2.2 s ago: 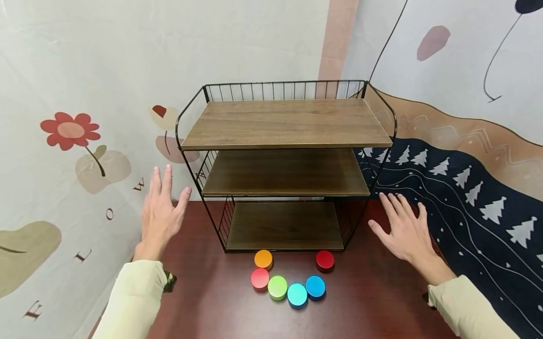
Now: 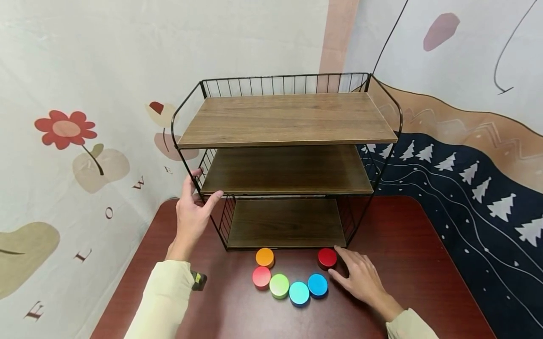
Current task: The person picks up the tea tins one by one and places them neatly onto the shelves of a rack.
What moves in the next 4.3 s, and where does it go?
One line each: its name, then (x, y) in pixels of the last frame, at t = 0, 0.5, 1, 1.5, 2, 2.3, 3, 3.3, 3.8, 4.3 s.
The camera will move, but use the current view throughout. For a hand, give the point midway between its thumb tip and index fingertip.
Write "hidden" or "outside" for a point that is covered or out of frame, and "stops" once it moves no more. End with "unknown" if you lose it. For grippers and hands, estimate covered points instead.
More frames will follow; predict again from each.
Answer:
red round tea tin: (327, 258) (327, 258) (326, 258) (327, 259) (328, 254) (330, 249) (334, 235) (336, 227) (345, 209) (347, 183)
right hand: (325, 260) (320, 260) (320, 260) (321, 260) (322, 256) (323, 252) (327, 238) (330, 231) (340, 213) (345, 186)

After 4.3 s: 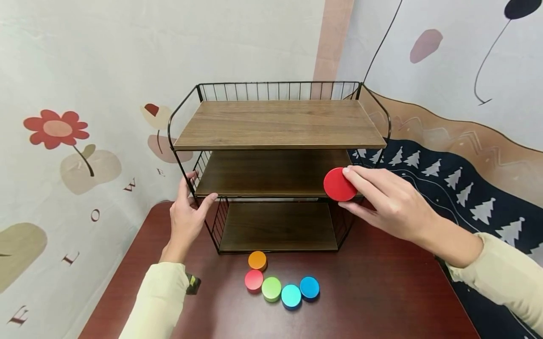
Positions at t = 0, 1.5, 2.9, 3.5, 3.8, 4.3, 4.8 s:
red round tea tin: (340, 185) (366, 124) stops
right hand: (338, 188) (363, 121) (376, 129) (365, 171) (350, 192) (332, 224) (319, 243)

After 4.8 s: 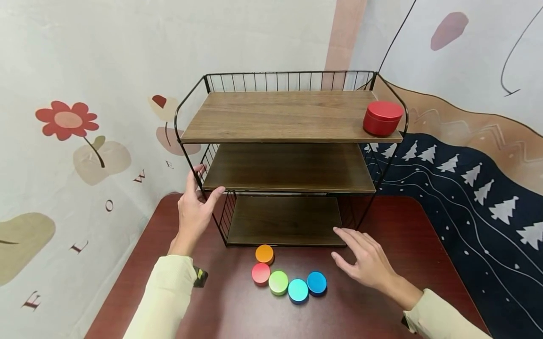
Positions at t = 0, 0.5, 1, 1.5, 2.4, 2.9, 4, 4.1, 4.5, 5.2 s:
blue round tea tin: (316, 283) (316, 283) (316, 283) (316, 283) (315, 283) (316, 282) (316, 258) (317, 253) (320, 230) (322, 199)
right hand: (327, 241) (317, 259) (309, 277) (305, 284) (305, 287) (305, 285) (306, 262) (306, 257) (310, 235) (312, 202)

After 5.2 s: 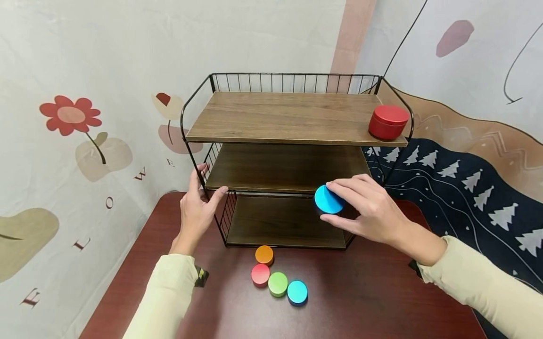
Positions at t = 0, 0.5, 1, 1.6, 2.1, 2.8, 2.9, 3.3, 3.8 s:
blue round tea tin: (329, 201) (335, 180) (345, 150) (353, 129) (351, 122) stops
right hand: (317, 204) (322, 182) (332, 152) (341, 128) (341, 116) (342, 115) (342, 115) (348, 112) (348, 133)

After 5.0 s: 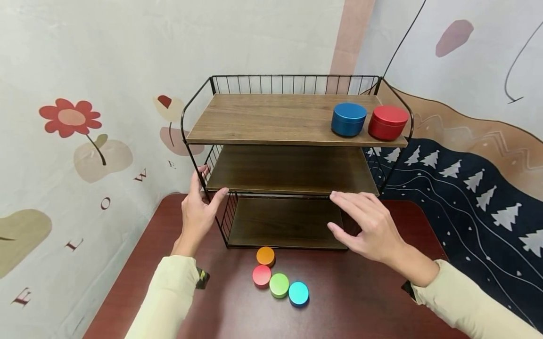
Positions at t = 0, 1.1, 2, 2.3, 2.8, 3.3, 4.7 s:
teal-blue round tea tin: (299, 294) (299, 294) (299, 294) (299, 293) (298, 293) (299, 293) (307, 283)
right hand: (322, 211) (300, 257) (293, 287) (291, 295) (290, 296) (291, 295) (298, 285)

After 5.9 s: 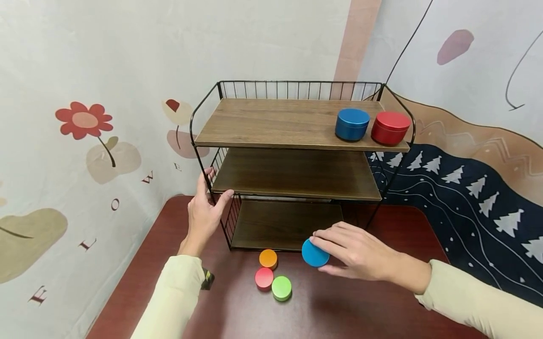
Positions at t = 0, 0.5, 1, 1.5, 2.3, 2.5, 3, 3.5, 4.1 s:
teal-blue round tea tin: (316, 252) (315, 215) (321, 191) (318, 168) (320, 129) stops
right hand: (307, 257) (306, 220) (312, 195) (309, 170) (313, 130) (310, 127) (310, 124) (311, 122) (319, 155)

